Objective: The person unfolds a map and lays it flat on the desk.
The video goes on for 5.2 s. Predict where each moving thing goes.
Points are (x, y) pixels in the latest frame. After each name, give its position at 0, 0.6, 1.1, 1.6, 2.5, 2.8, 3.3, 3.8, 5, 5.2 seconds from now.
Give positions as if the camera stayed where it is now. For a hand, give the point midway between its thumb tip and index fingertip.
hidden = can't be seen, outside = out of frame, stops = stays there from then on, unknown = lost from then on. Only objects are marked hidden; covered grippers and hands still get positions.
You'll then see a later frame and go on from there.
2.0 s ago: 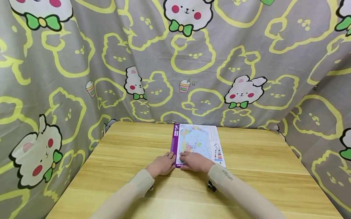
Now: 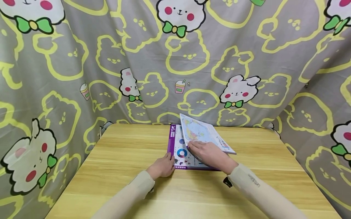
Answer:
folding world map with purple border: (199, 144) (200, 143) (200, 143) (202, 142) (204, 139) (205, 137) (206, 136) (208, 135) (208, 137) (206, 138)
left hand: (174, 164) (173, 164) (170, 165) (167, 165) (160, 165) (157, 165) (154, 165) (151, 165) (142, 164) (140, 164)
right hand: (191, 149) (202, 145) (209, 141) (216, 142) (225, 140) (226, 139) (230, 139) (235, 139) (240, 146) (240, 148)

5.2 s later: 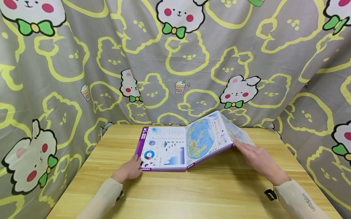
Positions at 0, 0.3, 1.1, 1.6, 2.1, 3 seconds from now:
folding world map with purple border: (206, 138) (205, 140) (203, 143) (202, 145) stops
right hand: (240, 148) (239, 151) (239, 160) (237, 164) (236, 168) (233, 170)

